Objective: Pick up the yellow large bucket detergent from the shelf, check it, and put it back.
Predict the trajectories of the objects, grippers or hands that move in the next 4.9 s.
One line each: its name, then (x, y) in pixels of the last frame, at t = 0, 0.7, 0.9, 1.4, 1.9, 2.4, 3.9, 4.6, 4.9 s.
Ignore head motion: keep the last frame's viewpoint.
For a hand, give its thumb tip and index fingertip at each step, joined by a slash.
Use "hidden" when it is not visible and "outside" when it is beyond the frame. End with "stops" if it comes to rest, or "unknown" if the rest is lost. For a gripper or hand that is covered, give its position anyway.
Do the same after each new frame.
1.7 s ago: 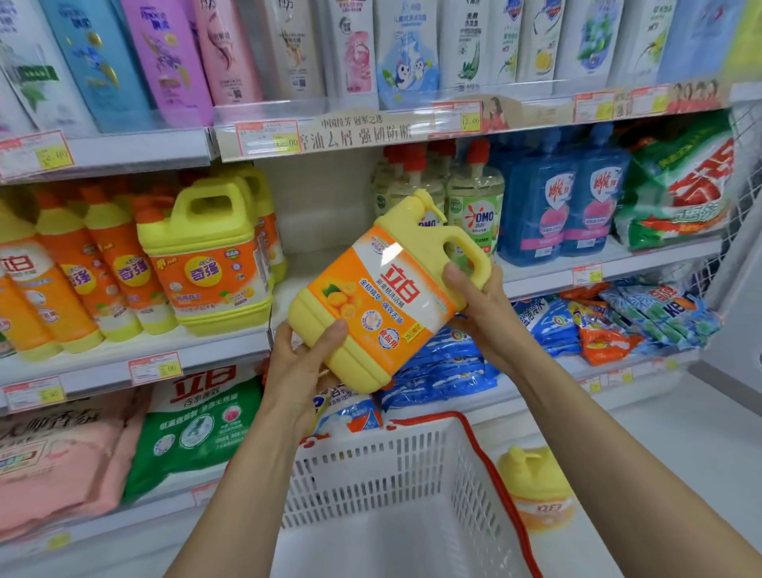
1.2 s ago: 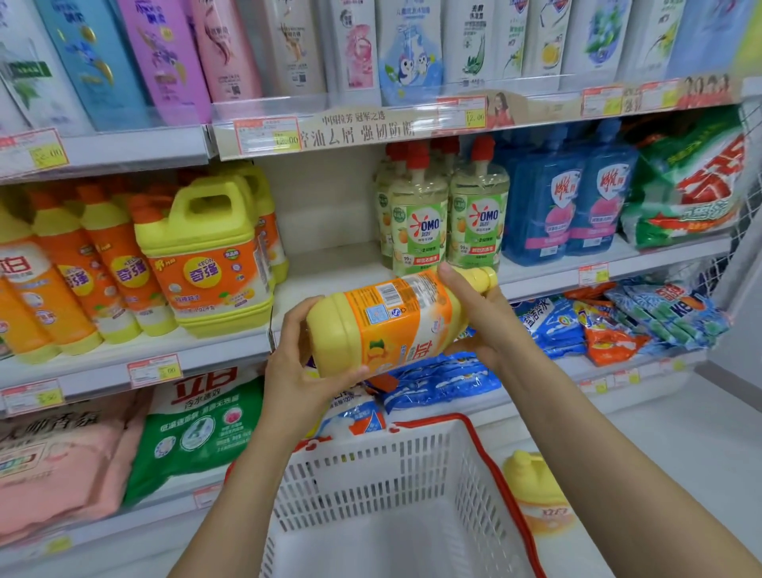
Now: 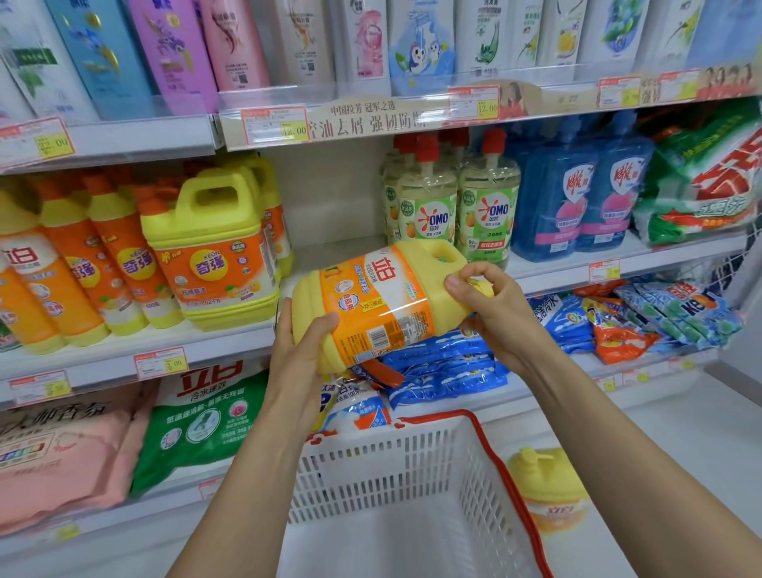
yellow detergent jug with orange label: (379, 304) (389, 311) (388, 310) (369, 311) (357, 242) (332, 226) (311, 165) stops
yellow detergent jug with orange label: (549, 490) (549, 490) (549, 490) (549, 490) (549, 490) (549, 490) (544, 492) (539, 379) (459, 342)
left hand: (337, 310)/(297, 292) (359, 318)/(319, 281) (357, 323)/(318, 275) (326, 310)/(318, 321) (308, 292)/(278, 265) (312, 316)/(293, 276) (514, 475)/(497, 434) (546, 411)/(499, 354) (464, 367)/(421, 324)
right hand: (446, 280)/(459, 280) (442, 318)/(451, 260) (443, 323)/(457, 262) (440, 289)/(448, 285) (365, 271)/(426, 224) (338, 245)/(375, 189) (565, 483)/(562, 451) (553, 336)/(581, 333) (478, 275)/(492, 258)

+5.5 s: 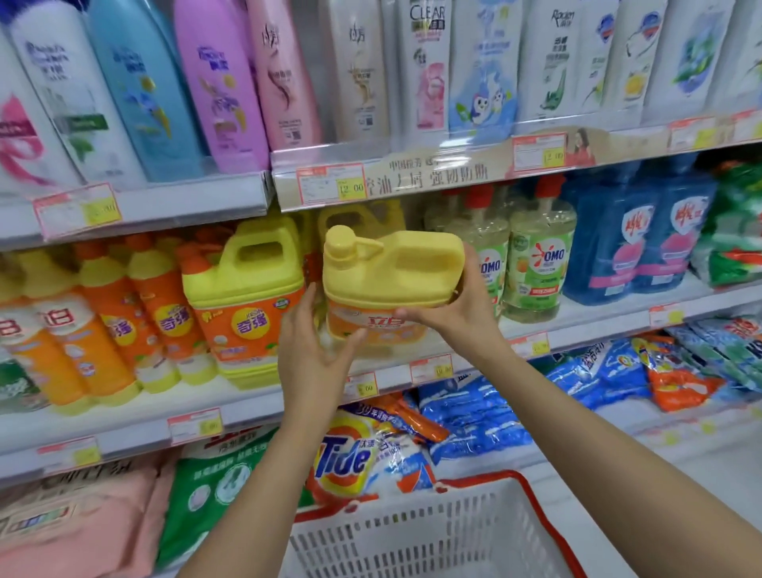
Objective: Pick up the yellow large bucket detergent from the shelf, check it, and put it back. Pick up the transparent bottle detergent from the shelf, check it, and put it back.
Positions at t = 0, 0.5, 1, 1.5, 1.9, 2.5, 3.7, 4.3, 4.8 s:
yellow detergent jug with orange label: (387, 290) (368, 287) (360, 286) (353, 284) stops
clear OMO bottle with red pump: (480, 250) (480, 250) (480, 250) (472, 267) (485, 267) (518, 310) (549, 397) (527, 370) (528, 369)
left hand: (368, 325)/(315, 283) (375, 327)/(327, 285) (424, 347)/(416, 289) (423, 362)/(415, 296) (431, 344)/(417, 298) (510, 332)/(491, 321) (525, 455)/(524, 370) (471, 387)/(431, 330) (478, 361)/(440, 320)
right hand: (393, 310)/(437, 242) (383, 281)/(420, 233) (474, 261)/(507, 238) (457, 281)/(498, 257) (480, 260)/(500, 253) (538, 342)/(539, 279) (618, 320)/(606, 337) (622, 336)/(622, 330) (620, 347)/(604, 330)

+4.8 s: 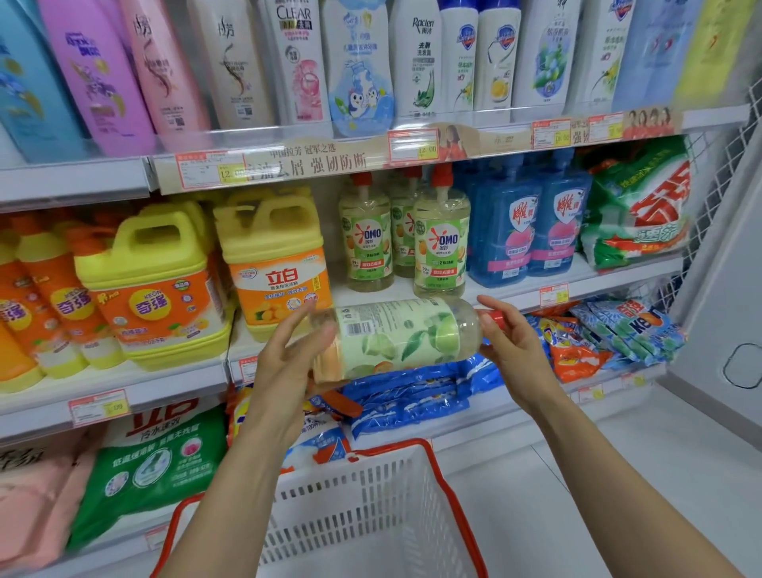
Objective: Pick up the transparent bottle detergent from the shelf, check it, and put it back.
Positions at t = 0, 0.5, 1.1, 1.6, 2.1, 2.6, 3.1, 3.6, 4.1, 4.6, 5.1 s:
clear OMO bottle with red pump: (399, 337) (412, 346) (410, 342) (415, 342) (438, 354) (512, 417) (528, 512) (530, 552) stops
left hand: (338, 327)/(317, 295) (391, 374)/(337, 291) (401, 387)/(367, 313) (382, 361)/(366, 347) (422, 403)/(400, 359) (521, 464)/(479, 420) (532, 523)/(502, 489) (527, 552)/(495, 522) (522, 535)/(505, 507) (360, 347)/(354, 316) (342, 354)/(345, 326)
right hand: (480, 316)/(472, 303) (451, 306)/(463, 323) (445, 299)/(460, 290) (446, 310)/(479, 277) (462, 301)/(465, 296) (509, 335)/(514, 332) (515, 475)/(520, 456) (521, 525)/(525, 499) (521, 545)/(521, 493) (386, 308)/(390, 287) (352, 250)/(390, 244)

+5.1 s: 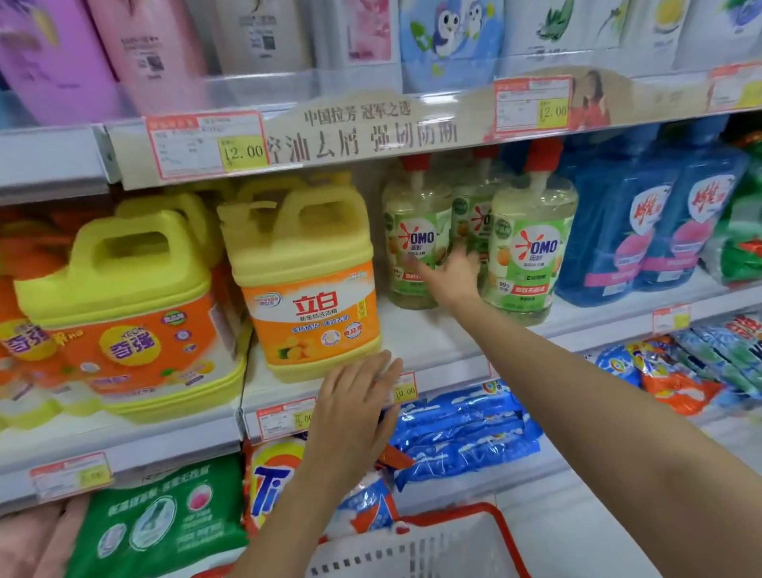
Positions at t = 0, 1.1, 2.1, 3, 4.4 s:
clear OMO bottle with red pump: (417, 238) (478, 339) (509, 479) (512, 471) (588, 530)
left hand: (394, 405)/(397, 365) (459, 398)/(406, 363) (394, 449)/(392, 435) (433, 483)/(382, 410) (519, 537)/(475, 438)
right hand: (403, 257)/(448, 247) (475, 326)/(460, 335) (606, 398)/(600, 367) (587, 409)/(572, 373) (586, 398)/(596, 366)

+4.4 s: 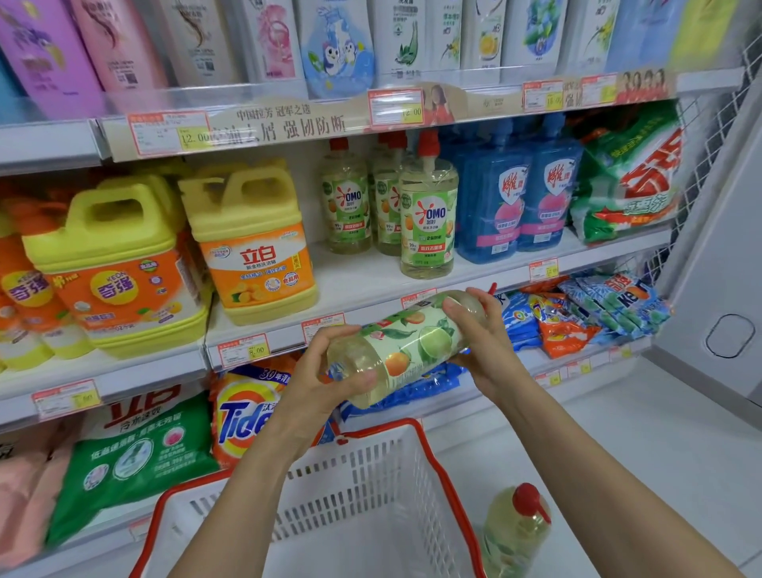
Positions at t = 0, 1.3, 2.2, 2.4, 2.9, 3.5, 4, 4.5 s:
clear OMO bottle with red pump: (405, 346) (497, 392) (494, 461) (493, 467) (486, 475) stops
clear OMO bottle with red pump: (346, 199) (346, 199) (346, 199) (346, 199) (346, 199) (342, 202) (336, 209) (351, 225)
left hand: (381, 370)/(364, 326) (512, 395)/(477, 362) (483, 470)/(473, 432) (475, 476)/(473, 453) (348, 310)/(347, 290) (323, 337)/(334, 306) (322, 340)/(332, 308) (329, 325)/(338, 297)
right hand: (444, 304)/(461, 289) (478, 336)/(484, 316) (492, 438)/(494, 421) (487, 454)/(487, 437) (387, 274)/(390, 265) (322, 195)/(365, 173) (319, 187)/(359, 167) (341, 187)/(376, 175)

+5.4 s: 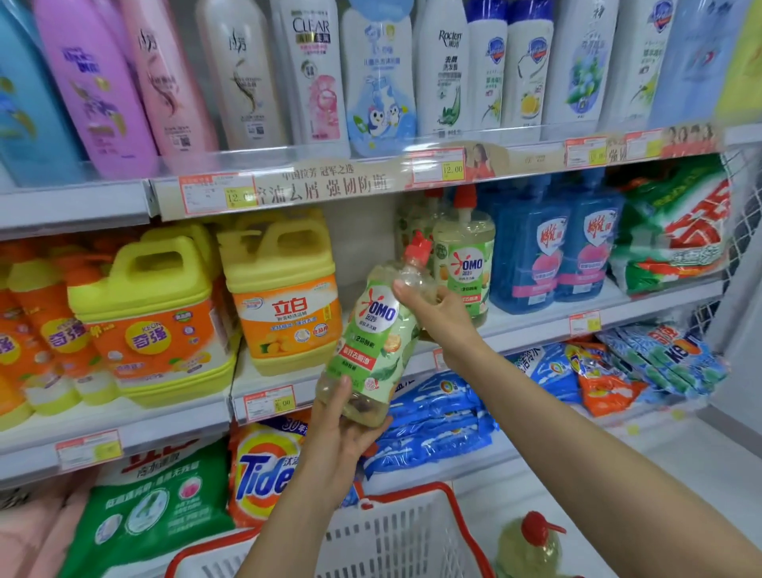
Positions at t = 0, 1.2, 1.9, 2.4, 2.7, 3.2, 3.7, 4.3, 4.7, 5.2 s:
clear OMO bottle with red pump: (379, 337) (402, 399) (426, 406) (453, 409) (466, 412) (472, 417) (467, 430) (476, 440) (503, 451) (522, 444)
left hand: (349, 378)/(349, 368) (326, 396)/(329, 386) (385, 426)/(358, 385) (402, 413)/(385, 372) (425, 436)/(423, 431) (445, 465)/(419, 399) (447, 441)/(435, 405) (508, 491)/(455, 434) (512, 507)/(470, 431) (517, 474)/(487, 422)
right hand: (392, 286)/(400, 294) (494, 366)/(491, 341) (495, 355)/(529, 340) (499, 357)/(545, 347) (493, 369)/(544, 326) (513, 361)/(538, 355) (487, 384)/(485, 379) (517, 338)/(496, 338) (528, 383)/(548, 383) (529, 390)/(547, 385)

